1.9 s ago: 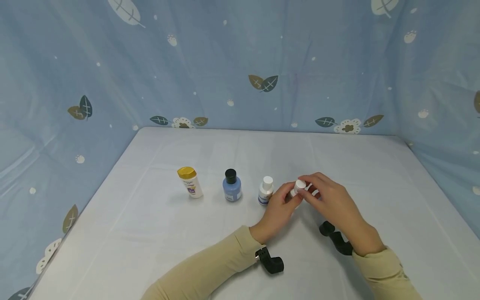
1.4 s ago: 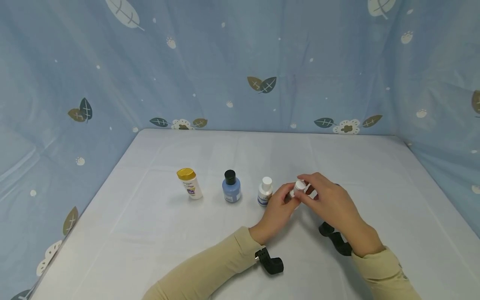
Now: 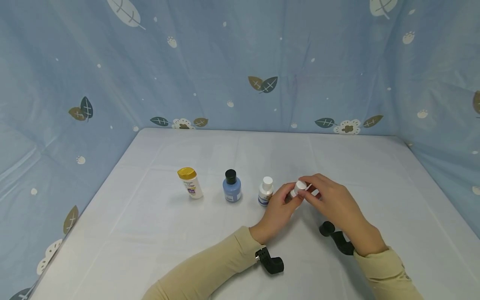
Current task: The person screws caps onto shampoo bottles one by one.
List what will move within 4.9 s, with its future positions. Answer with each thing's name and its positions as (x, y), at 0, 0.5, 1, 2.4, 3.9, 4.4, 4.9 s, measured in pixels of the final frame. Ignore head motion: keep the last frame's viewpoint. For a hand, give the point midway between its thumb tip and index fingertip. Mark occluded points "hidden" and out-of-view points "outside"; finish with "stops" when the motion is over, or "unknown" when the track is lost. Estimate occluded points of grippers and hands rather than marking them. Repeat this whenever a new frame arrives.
right hand: (300, 190) (299, 189) (301, 189) (299, 189) (299, 191) (298, 189) (313, 181)

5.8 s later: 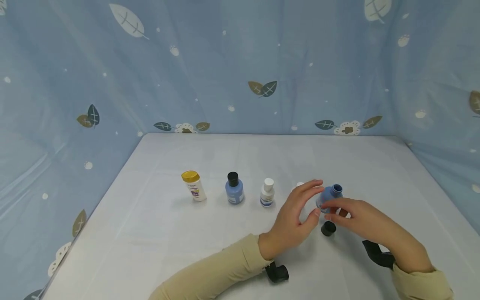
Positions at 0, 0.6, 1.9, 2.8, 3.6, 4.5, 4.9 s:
black bottle cap: (329, 228) (330, 228) (347, 197) (349, 184) (339, 186) stops
left hand: (320, 201) (337, 199) (335, 191) (338, 191) stops
right hand: (322, 214) (324, 228) (346, 193) (351, 182) (338, 186) stops

